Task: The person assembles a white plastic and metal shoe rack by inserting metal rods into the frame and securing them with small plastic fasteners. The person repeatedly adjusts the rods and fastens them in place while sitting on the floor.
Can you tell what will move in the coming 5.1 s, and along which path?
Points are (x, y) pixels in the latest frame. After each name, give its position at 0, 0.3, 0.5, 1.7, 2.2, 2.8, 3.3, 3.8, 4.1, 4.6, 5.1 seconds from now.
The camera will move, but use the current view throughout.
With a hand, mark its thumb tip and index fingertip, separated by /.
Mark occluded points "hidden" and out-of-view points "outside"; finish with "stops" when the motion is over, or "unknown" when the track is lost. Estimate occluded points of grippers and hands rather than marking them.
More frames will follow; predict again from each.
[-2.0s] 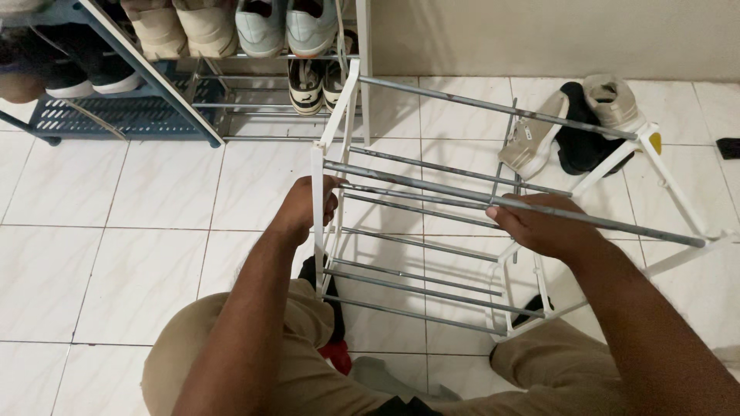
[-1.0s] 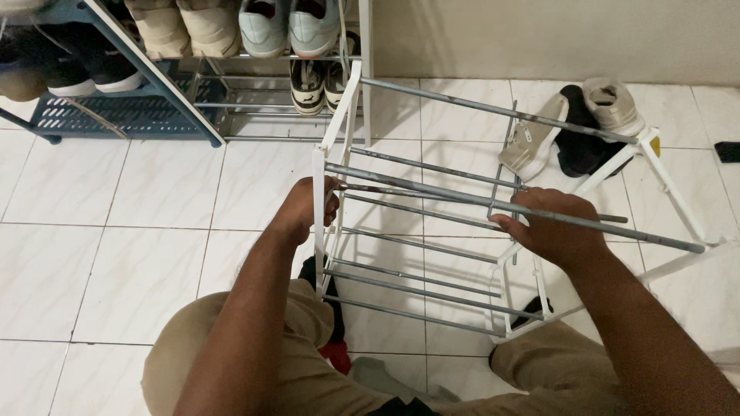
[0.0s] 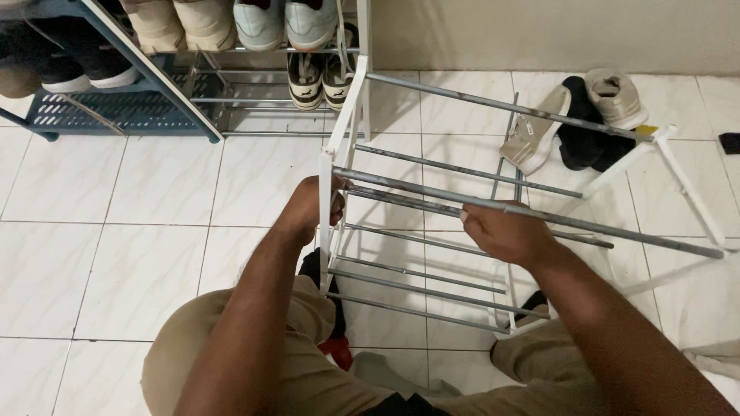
white plastic and metal shoe rack: (476, 210) (478, 212) (477, 211) (483, 219) (480, 217) (485, 212) (491, 223) (466, 205) (437, 193) (439, 193) (442, 171)
grey metal rod with rust spots: (479, 216) (478, 214) (483, 210) (483, 222) (481, 223) (489, 213) (488, 227) (465, 203) (441, 187) (438, 196) (440, 185)
left hand: (339, 180)/(350, 191) (339, 177)/(342, 192) (337, 176)/(343, 191) (343, 186)/(344, 202) (343, 181)/(345, 199) (345, 166)/(360, 178) (348, 173)/(359, 177) (322, 162)/(342, 172) (310, 156)/(321, 158) (317, 158)/(324, 149) (287, 154)/(300, 153)
right hand: (465, 218)/(472, 223) (467, 221)/(468, 212) (467, 218)/(472, 211) (475, 224)/(471, 221) (462, 228)/(475, 234) (464, 219)/(468, 206) (466, 225)/(464, 223) (457, 218)/(463, 186) (519, 268)/(511, 243) (661, 188)/(646, 197) (579, 201)/(566, 198)

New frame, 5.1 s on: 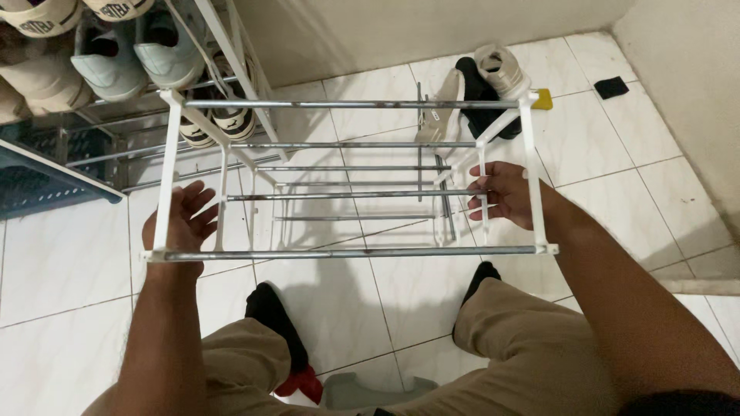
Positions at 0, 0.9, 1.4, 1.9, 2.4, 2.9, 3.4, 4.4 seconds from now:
white plastic and metal shoe rack: (350, 179) (311, 177) (313, 205) (309, 225) (309, 226) (309, 228) stops
grey metal rod with rust spots: (353, 194) (323, 181) (320, 208) (324, 227) (318, 228) stops
left hand: (181, 200)/(200, 194) (409, 215)/(401, 179) (444, 205)/(445, 191) (439, 211)/(456, 199) (437, 217)/(455, 204) (437, 217)/(449, 207) (435, 220)/(451, 208) (430, 218)/(446, 206)
right hand: (483, 179)/(473, 178) (461, 176)/(445, 155) (463, 190)/(447, 165) (465, 186)/(447, 176) (464, 192)/(451, 183) (462, 192)/(450, 185) (462, 193)/(448, 186) (456, 192)/(445, 185)

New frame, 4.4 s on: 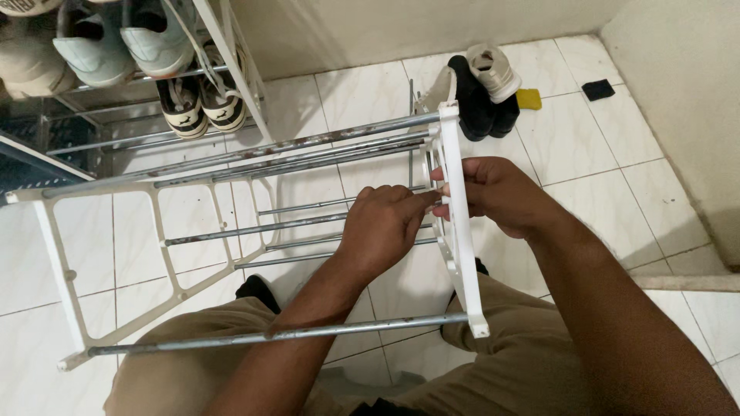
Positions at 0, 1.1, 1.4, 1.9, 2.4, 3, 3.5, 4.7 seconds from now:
grey metal rod with rust spots: (303, 222) (301, 223) (299, 223) (307, 226) (310, 230) (309, 236) stops
left hand: (421, 211)/(437, 199) (422, 208)/(409, 207) (421, 207)/(408, 210) (431, 216)/(415, 219) (424, 222)/(396, 230) stops
right hand: (447, 185)/(436, 178) (445, 182)/(433, 175) (446, 199)/(434, 197) (456, 161)/(440, 172) (452, 155)/(446, 177) (494, 132)/(474, 152) (500, 138)/(485, 161) (519, 127)/(496, 125)

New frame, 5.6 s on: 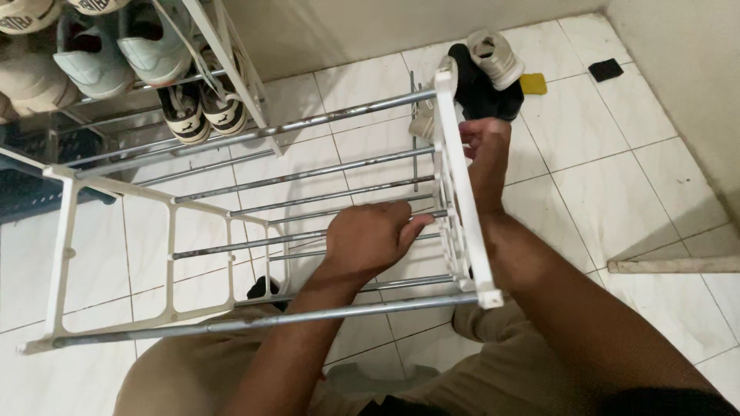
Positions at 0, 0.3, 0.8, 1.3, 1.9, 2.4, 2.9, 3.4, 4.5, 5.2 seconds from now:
white plastic and metal shoe rack: (295, 220) (291, 218) (295, 202) (315, 176) (308, 202) (283, 203) (272, 249) (286, 264) (275, 261) (380, 206)
grey metal rod with rust spots: (310, 235) (307, 235) (306, 209) (317, 191) (313, 226) (299, 230) (286, 259) (300, 273) (285, 258) (369, 213)
left hand: (432, 220)/(403, 225) (425, 215)/(397, 224) (434, 232)/(419, 205) (421, 229)/(397, 181) (415, 211)/(386, 220) (413, 227)/(386, 225) (391, 179)/(368, 169) (410, 197)/(384, 207) (379, 172)/(365, 177) (337, 277)/(326, 281)
right hand: (499, 122)/(477, 126) (497, 109)/(483, 122) (434, 145)/(430, 152) (427, 110)/(422, 129) (465, 87)/(449, 81) (484, 92)/(454, 86) (437, 117)/(405, 148) (515, 88)/(464, 102) (419, 156)/(413, 133) (489, 129)/(490, 137)

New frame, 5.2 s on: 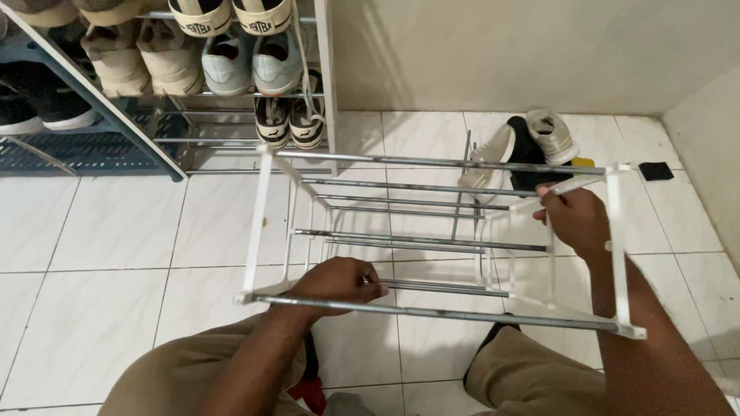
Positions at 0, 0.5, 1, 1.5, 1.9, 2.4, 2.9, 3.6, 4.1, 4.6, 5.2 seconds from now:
white plastic and metal shoe rack: (430, 237) (455, 216) (478, 207) (471, 195) (490, 206) (488, 233) (480, 236) (491, 261) (488, 286) (485, 272) (386, 226)
grey metal rod with rust spots: (419, 240) (439, 226) (462, 220) (455, 205) (467, 217) (470, 247) (464, 246) (471, 264) (473, 280) (469, 266) (386, 231)
left hand: (381, 291)/(366, 292) (300, 218)/(304, 219) (334, 220)/(331, 203) (331, 219)/(327, 202) (348, 227)/(348, 211) (313, 207)/(312, 193) (304, 199)/(304, 187) (328, 210)/(358, 212) (302, 209)/(316, 195) (314, 208)/(329, 202) (239, 193)/(254, 196)
right hand: (542, 192)/(539, 199) (560, 201)/(555, 204) (671, 160)/(663, 143) unknown

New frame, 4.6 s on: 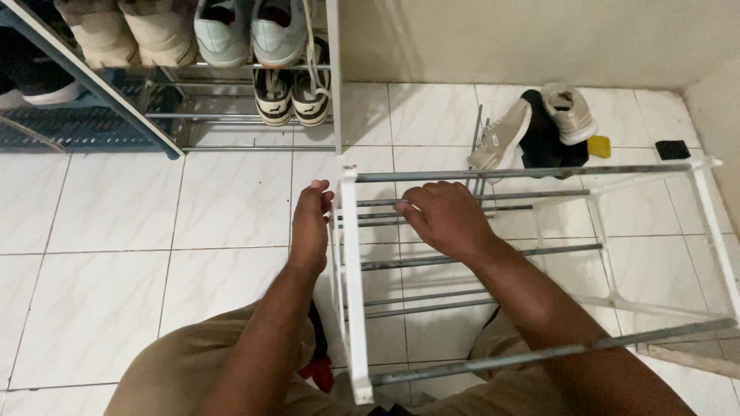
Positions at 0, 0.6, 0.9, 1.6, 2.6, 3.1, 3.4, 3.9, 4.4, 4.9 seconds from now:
white plastic and metal shoe rack: (497, 263) (390, 211) (415, 181) (395, 158) (376, 152) (378, 153) (370, 155) (362, 168) (386, 148) (411, 140)
grey metal rod with rust spots: (480, 257) (390, 217) (405, 194) (392, 156) (381, 154) (381, 155) (374, 161) (363, 174) (381, 158) (394, 151)
grey metal rod: (474, 156) (474, 156) (474, 156) (474, 156) (474, 156) (474, 156) (474, 156) (459, 159) (456, 191) (526, 266)
left hand: (313, 193)/(328, 186) (230, 180)/(247, 181) (272, 197)/(284, 194) (236, 186)/(258, 176) (292, 219)/(281, 212) (293, 221)/(281, 215) (284, 219)/(280, 226) (274, 220)/(267, 221) (277, 209)/(267, 199) (305, 223)/(300, 214)
right hand: (396, 208)/(405, 206) (312, 175)/(324, 174) (341, 151)/(347, 140) (424, 285)/(433, 286) (452, 269)/(460, 266) (452, 251)/(456, 244) (461, 242)/(462, 235) (452, 240)/(453, 229) (471, 264)/(476, 258) (542, 264)/(557, 267)

